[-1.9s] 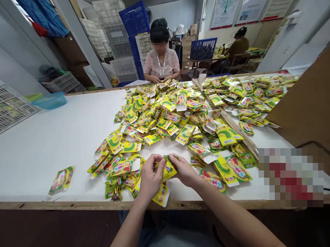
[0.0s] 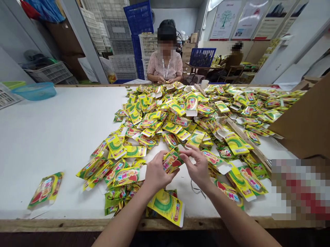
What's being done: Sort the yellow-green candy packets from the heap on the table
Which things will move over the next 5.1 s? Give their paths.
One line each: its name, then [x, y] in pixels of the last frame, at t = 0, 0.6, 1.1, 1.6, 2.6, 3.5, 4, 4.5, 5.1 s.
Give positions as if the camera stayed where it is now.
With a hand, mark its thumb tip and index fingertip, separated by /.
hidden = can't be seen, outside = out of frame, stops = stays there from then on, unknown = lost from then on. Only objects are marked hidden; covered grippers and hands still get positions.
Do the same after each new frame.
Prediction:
yellow-green candy carton: [172, 161] [173, 162] [189, 158] hidden hidden hidden hidden hidden hidden
small green candy packets: hidden hidden hidden hidden [189, 165] [187, 153] [193, 150] [185, 160] [187, 161]
yellow-green candy carton: hidden hidden hidden hidden hidden [150, 132] [171, 162] stops
left hand: [178, 168]/[170, 155] [172, 166]/[170, 156] [180, 169]/[171, 150] [150, 146]/[144, 139] [144, 179]/[144, 174] [152, 138]/[146, 127] [178, 168]/[167, 154] [167, 169]/[166, 160] [169, 169]/[168, 159]
right hand: [181, 153]/[179, 153] [172, 165]/[170, 170] [192, 154]/[193, 147] [224, 149]/[221, 147] [182, 166]/[182, 162] [183, 151]/[183, 150] [191, 151]/[194, 145] [178, 163]/[177, 157] [181, 164]/[179, 162]

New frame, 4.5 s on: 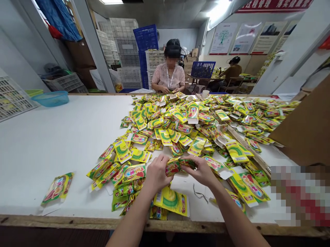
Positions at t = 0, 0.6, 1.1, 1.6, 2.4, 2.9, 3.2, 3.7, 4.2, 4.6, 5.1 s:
yellow-green candy carton: [173, 167] [174, 167] [176, 169] [174, 165] [172, 161] [266, 113] hidden hidden hidden hidden hidden
small yellow-green candy packets: hidden hidden hidden hidden hidden hidden hidden hidden [172, 167] [171, 181] [201, 151]
left hand: [171, 172]/[170, 163] [172, 172]/[171, 163] [178, 176]/[176, 165] [174, 170]/[171, 161] [173, 159]/[168, 158] [136, 147]/[134, 147] [127, 150]/[123, 152] [111, 195]/[110, 195] [136, 180]/[136, 174] [164, 175]/[165, 167] [182, 173]/[182, 159]
right hand: [181, 166]/[179, 161] [184, 166]/[182, 165] [182, 163]/[183, 161] [183, 162]/[182, 161] [178, 163]/[175, 162] [269, 121]/[292, 115] [188, 154]/[185, 154] [154, 153]/[151, 155] [172, 165]/[173, 166] [172, 177]/[169, 179] [201, 150]/[201, 148]

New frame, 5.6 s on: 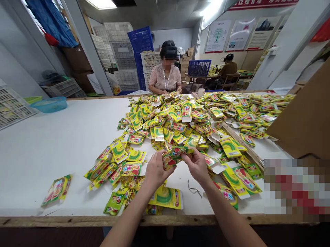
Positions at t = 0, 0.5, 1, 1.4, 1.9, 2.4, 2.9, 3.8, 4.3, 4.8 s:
yellow-green candy carton: [170, 159] [167, 163] [170, 166] [170, 165] [168, 166] [166, 167] [164, 160] [168, 167] hidden hidden
small yellow-green candy packets: [183, 152] [179, 156] [180, 160] hidden hidden hidden hidden hidden hidden hidden
left hand: [173, 165]/[166, 153] [171, 167]/[164, 157] [165, 173]/[167, 161] [168, 173]/[167, 160] [171, 173]/[168, 161] [169, 171]/[165, 159] [165, 161]/[158, 154] [165, 161]/[163, 160] [138, 151]/[134, 150] [132, 186]/[128, 184]
right hand: [183, 154]/[182, 152] [181, 157]/[182, 155] [177, 162]/[173, 158] [175, 160]/[173, 156] [171, 158]/[171, 154] [169, 162]/[168, 166] [168, 159]/[167, 157] [170, 165]/[171, 164] unknown

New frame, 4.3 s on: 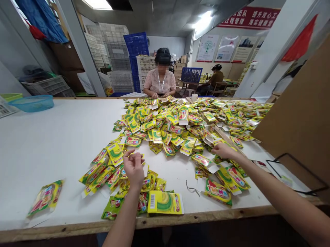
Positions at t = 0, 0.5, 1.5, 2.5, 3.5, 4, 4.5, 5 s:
small yellow candy packets: hidden hidden [176, 165] [185, 153] [183, 155] hidden hidden hidden
yellow-green candy carton: hidden hidden hidden [169, 160] [173, 163] [169, 164] [189, 147] hidden
left hand: [140, 152]/[135, 151] [133, 188]/[128, 186] [171, 158]/[169, 157] [173, 167]/[167, 155] [175, 172]/[171, 158] [170, 168]/[168, 158] [171, 165]/[164, 148] [166, 162]/[163, 151]

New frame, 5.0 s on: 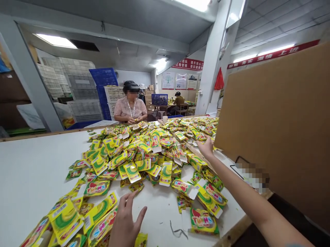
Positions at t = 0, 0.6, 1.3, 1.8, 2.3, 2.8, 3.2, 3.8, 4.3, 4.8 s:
small yellow candy packets: hidden hidden hidden hidden hidden [143, 202] [144, 202] [163, 188] [166, 190] [158, 202]
yellow-green candy carton: hidden hidden hidden hidden hidden hidden hidden hidden [155, 181] [134, 194]
left hand: [142, 206]/[137, 192] [144, 207]/[139, 195] [141, 206]/[137, 196] [129, 201]/[128, 193] [140, 193]/[139, 191] [140, 194]/[140, 198] [143, 195]/[141, 204] [155, 187]/[154, 187] [150, 180]/[151, 183] [145, 200]/[137, 195]
right hand: [197, 142]/[203, 137] [203, 144]/[210, 139] [188, 165]/[189, 167] [183, 168]/[183, 164] [191, 165]/[190, 169] [157, 192]/[155, 192] [151, 193]/[147, 192] [162, 185]/[162, 185] [166, 192]/[160, 190] [156, 205]/[152, 205]

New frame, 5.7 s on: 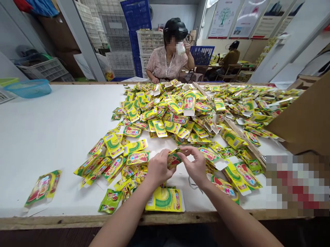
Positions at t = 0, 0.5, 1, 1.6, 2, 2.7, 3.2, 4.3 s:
yellow-green candy carton: [174, 158] [192, 148] hidden hidden hidden hidden hidden hidden
small yellow candy packet: hidden hidden hidden hidden [184, 165] [173, 172] [199, 144] [186, 153]
small green candy packet: [110, 201] [110, 201] [110, 201] [110, 199] [111, 197] [167, 171] [199, 143] [184, 153]
yellow-green candy carton: hidden hidden hidden hidden hidden hidden [159, 126] [172, 156]
left hand: [173, 165]/[171, 155] [178, 163]/[171, 144] [120, 144]/[110, 141] [120, 185]/[119, 179] [114, 199]/[109, 193] [165, 182]/[172, 178] [160, 133]/[165, 129] [171, 163]/[171, 149]
right hand: [180, 151]/[179, 151] [197, 142]/[199, 134] [213, 144]/[216, 141] [221, 144]/[218, 141] [183, 165]/[183, 159] [174, 166]/[171, 167] [201, 140]/[198, 141] [185, 154]/[184, 149]

